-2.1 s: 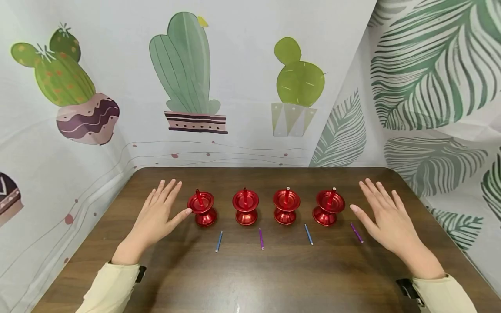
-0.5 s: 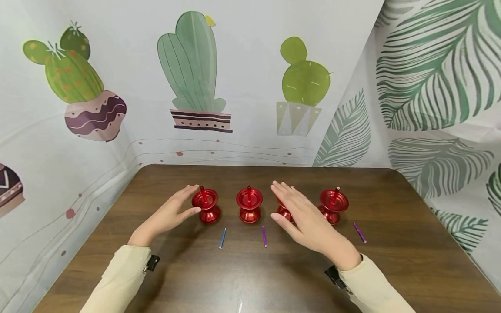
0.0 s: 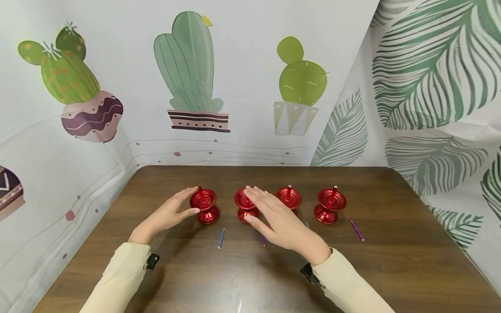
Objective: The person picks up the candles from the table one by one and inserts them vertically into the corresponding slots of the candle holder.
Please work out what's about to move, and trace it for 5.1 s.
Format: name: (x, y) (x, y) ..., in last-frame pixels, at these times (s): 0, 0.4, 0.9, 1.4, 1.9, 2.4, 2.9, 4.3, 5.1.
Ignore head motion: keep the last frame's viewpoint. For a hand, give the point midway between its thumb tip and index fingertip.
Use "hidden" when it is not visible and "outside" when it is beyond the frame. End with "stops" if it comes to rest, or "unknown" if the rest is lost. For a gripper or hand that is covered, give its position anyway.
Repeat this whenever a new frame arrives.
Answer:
blue candle: (222, 238) (222, 238) (222, 238) (222, 238) (222, 238) (222, 238) (222, 228) (205, 203) (198, 178)
right hand: (246, 206) (229, 212) (214, 220) (214, 226) (219, 232) (222, 236) (226, 237) (212, 213) (201, 187)

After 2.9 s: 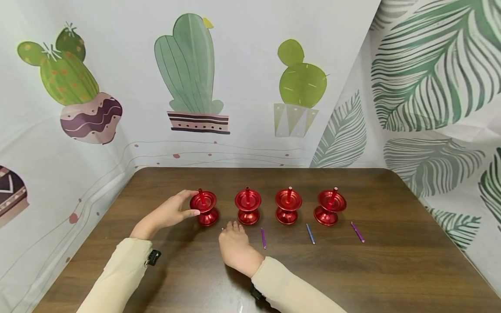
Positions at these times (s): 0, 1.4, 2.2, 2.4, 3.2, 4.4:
blue candle: (223, 230) (207, 204) (200, 180) (199, 179) (195, 181) (197, 185)
right hand: (226, 239) (213, 215) (201, 189) (201, 188) (199, 189) (197, 187)

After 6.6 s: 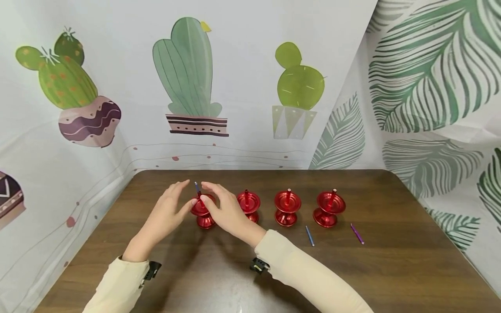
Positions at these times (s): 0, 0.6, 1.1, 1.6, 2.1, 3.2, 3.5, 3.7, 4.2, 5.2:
purple candle: hidden (263, 242) (263, 242) (263, 242) (263, 242) (258, 239) (255, 209) (249, 189) (246, 179) (246, 188)
left hand: (193, 192) (216, 193) (240, 203) (246, 202) stops
right hand: (202, 192) (248, 195) (263, 218) (261, 228) (261, 237) (267, 243) (261, 217) (252, 199) (247, 187) (247, 190)

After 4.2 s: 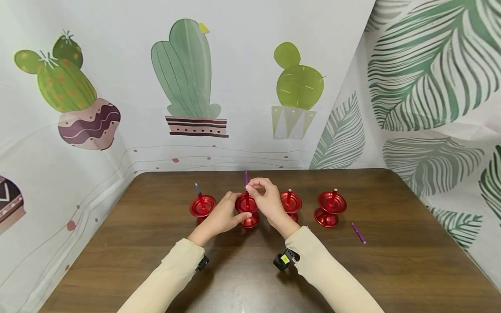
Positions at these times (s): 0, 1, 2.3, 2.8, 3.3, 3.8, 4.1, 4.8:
left hand: (246, 206) (246, 206) (270, 193) (289, 202) stops
right hand: (247, 188) (248, 191) (301, 193) (308, 216) (307, 227) (308, 240) (307, 244) (309, 240)

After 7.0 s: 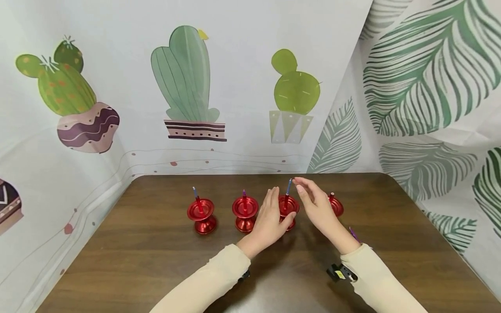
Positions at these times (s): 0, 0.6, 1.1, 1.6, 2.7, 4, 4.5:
purple candle: (354, 234) (354, 234) (354, 234) (354, 234) (354, 226) (335, 184) (332, 185)
left hand: (287, 201) (314, 202) (326, 202) (328, 205) (329, 207) unknown
right hand: (297, 184) (353, 186) (358, 209) (355, 230) (362, 231) (332, 187) (330, 188)

